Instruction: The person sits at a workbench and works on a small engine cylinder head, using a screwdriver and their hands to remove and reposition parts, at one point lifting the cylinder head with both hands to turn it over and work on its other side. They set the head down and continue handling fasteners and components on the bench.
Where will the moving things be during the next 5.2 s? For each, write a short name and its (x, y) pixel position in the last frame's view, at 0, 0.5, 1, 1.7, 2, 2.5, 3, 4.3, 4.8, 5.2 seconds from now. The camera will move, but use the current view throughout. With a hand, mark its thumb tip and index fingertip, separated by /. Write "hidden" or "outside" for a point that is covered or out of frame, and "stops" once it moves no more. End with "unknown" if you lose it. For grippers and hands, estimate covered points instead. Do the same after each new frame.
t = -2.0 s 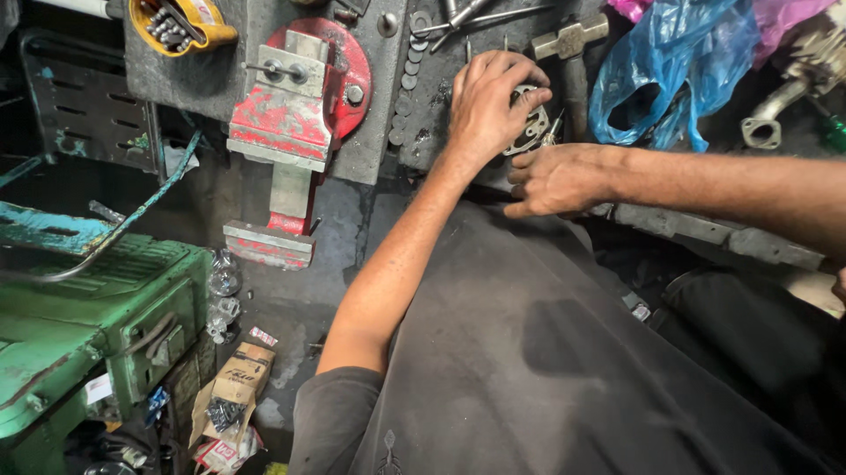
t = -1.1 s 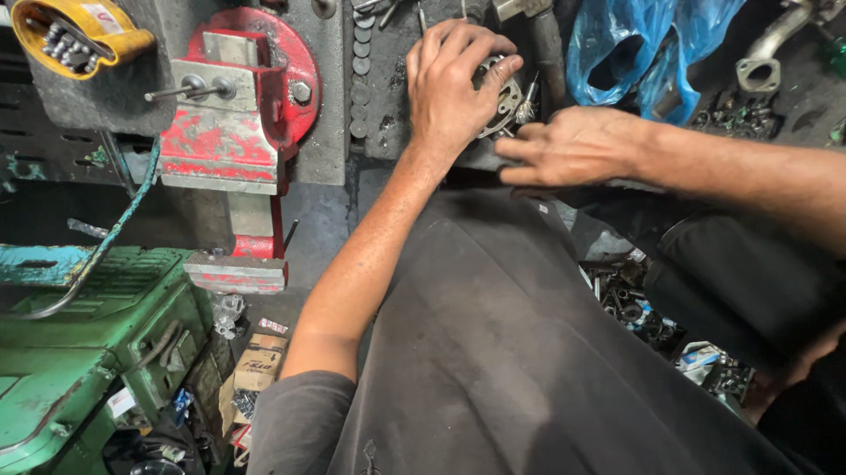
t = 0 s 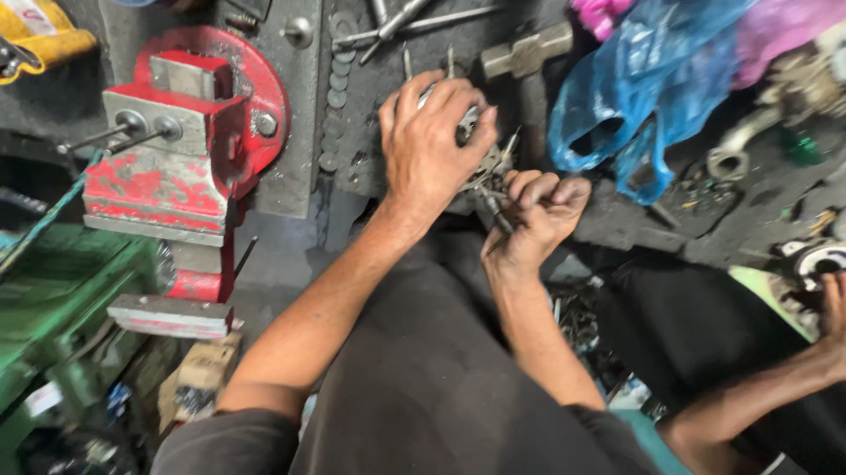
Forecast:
grey metal cylinder head: (468, 139) (469, 133) (471, 142) (474, 140) (475, 142) (475, 142) (466, 141) (433, 123) stops
steel T-handle tool: (494, 211) (461, 197) (493, 213) (469, 207) (497, 204) (499, 203) (500, 202) (493, 198) (492, 191) (499, 180)
right hand: (523, 198)/(552, 180) (516, 249)/(496, 238) (519, 202)/(549, 186) (468, 259)/(461, 247) (505, 205)/(522, 195) (489, 275)/(476, 260) (526, 182)/(529, 181) (514, 187)/(501, 184) (507, 248)/(496, 228) (486, 199)/(489, 202)

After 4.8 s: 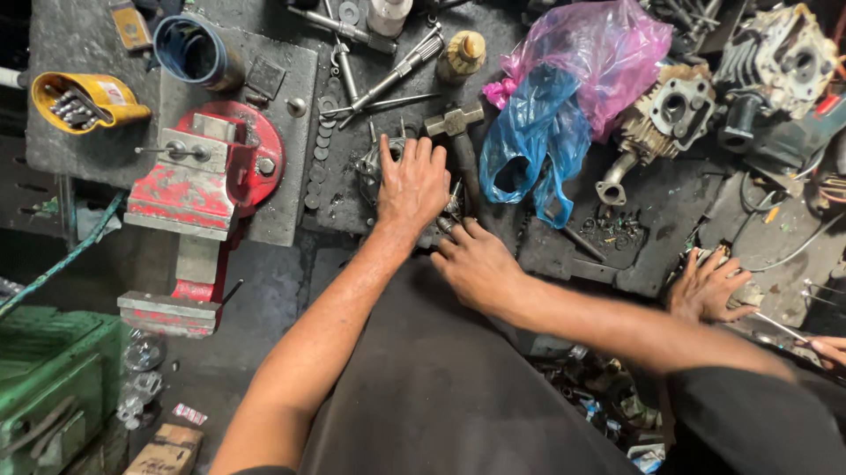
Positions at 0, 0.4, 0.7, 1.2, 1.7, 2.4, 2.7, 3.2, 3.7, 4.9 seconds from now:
steel T-handle tool: (446, 227) (447, 212) (454, 228) (455, 219) (458, 225) (455, 220) (461, 224) (462, 221) (461, 221) (467, 225)
left hand: (444, 171)/(435, 163) (442, 170)/(434, 158) (454, 168)/(446, 157) (451, 165)/(445, 150) (455, 163)/(448, 151) (454, 166)/(448, 153) (456, 166)/(447, 152) stops
right hand: (462, 274)/(452, 258) (438, 226)/(441, 230) (486, 245)/(482, 218) (451, 252)/(462, 251) (478, 229)/(477, 231) (483, 214)/(472, 206) (475, 261)/(466, 246) (482, 224)/(470, 216) (471, 243)/(473, 233) (507, 228)/(501, 225)

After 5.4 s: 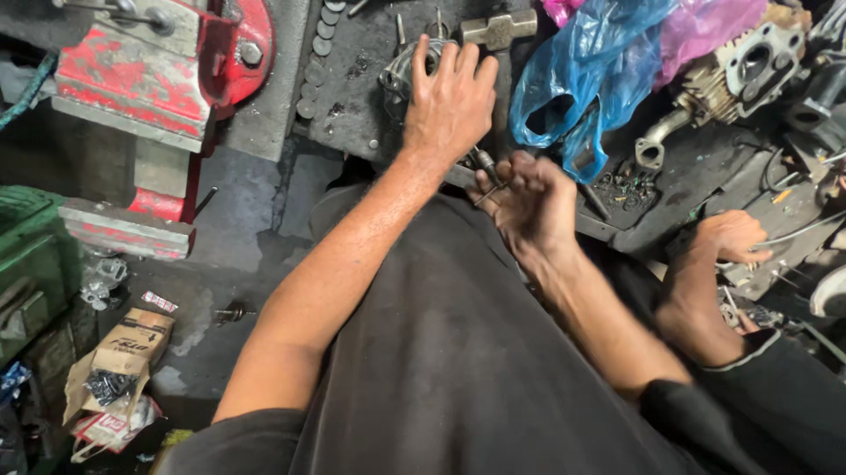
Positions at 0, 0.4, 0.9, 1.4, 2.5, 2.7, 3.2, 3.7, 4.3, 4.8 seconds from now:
grey metal cylinder head: (418, 82) (415, 80) (417, 82) (418, 82) (418, 81) (418, 80) (417, 82) (417, 80) (419, 79) (437, 98)
steel T-handle tool: (486, 164) (487, 163) (488, 169) (483, 159) (490, 168) (488, 164) (493, 167) (498, 176) (520, 205) (534, 243)
left hand: (487, 88)/(482, 71) (488, 86)/(482, 66) (493, 84)/(487, 64) (491, 88)/(483, 67) (492, 89)/(484, 70) (490, 81)/(484, 62) (492, 91)/(484, 75) (488, 89)/(480, 72) (482, 87)/(477, 70) (407, 160)/(480, 81)
right hand: (506, 165)/(491, 173) (491, 185)/(497, 183) (492, 178)/(481, 196) (478, 178)/(481, 192) (523, 165)/(519, 184) (487, 171)/(502, 185) (515, 166)/(509, 191) (534, 173)/(519, 191) (550, 211)/(547, 235) (506, 257)/(510, 264)

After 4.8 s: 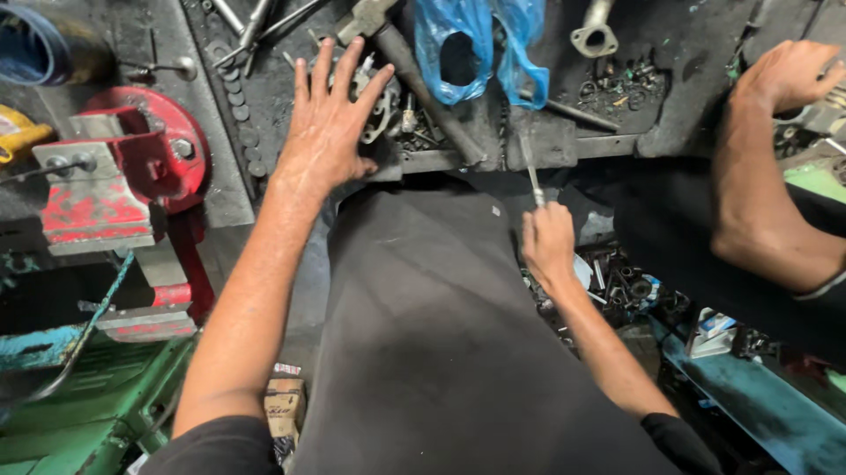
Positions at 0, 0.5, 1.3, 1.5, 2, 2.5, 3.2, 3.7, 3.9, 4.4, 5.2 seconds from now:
grey metal cylinder head: (362, 103) (357, 101) (377, 189) (379, 252) (411, 335) (331, 119) (341, 113) stops
steel T-handle tool: (537, 191) (569, 120) (561, 123) stops
small steel engine valve: (178, 67) (178, 67) (178, 67) (178, 67) (178, 67) (178, 67) outside (345, 112) (340, 120) stops
left hand: (370, 169)/(388, 67) (331, 150)/(371, 72) (386, 250)/(289, 169) (386, 304)/(248, 267) (392, 374)/(271, 381) (362, 169)/(271, 141) (324, 167)/(310, 160) (346, 159)/(329, 153) stops
right hand: (526, 217)/(533, 222) (544, 166)/(557, 136) (424, 163)/(410, 102) (447, 259)/(427, 164) (498, 337)/(467, 258) (330, 76)/(340, 41) outside (345, 113)/(351, 90) (341, 126)/(344, 105) (360, 139)/(334, 115) (351, 162)/(335, 132)

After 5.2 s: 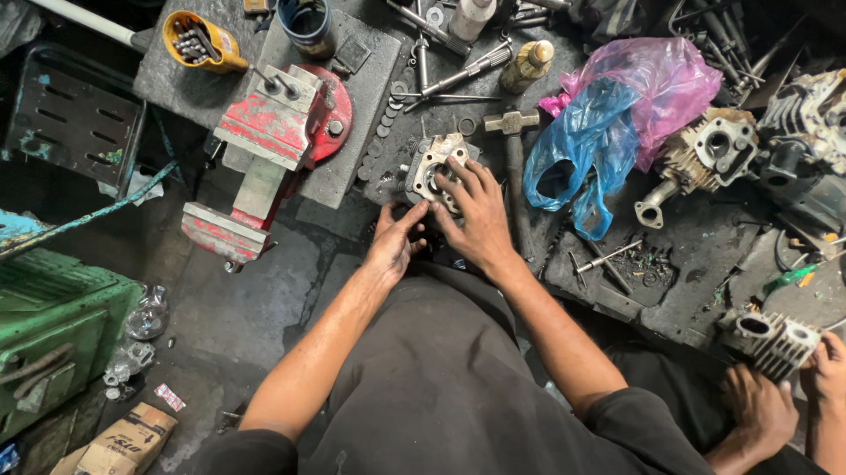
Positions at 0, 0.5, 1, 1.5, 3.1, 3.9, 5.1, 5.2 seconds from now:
right hand: (436, 208)/(439, 180) (438, 205)/(439, 177) (439, 209)/(438, 182) (437, 198)/(437, 183) (793, 66)/(823, 75) (440, 176)/(454, 175) (439, 201)/(440, 178) (440, 203)/(440, 180)

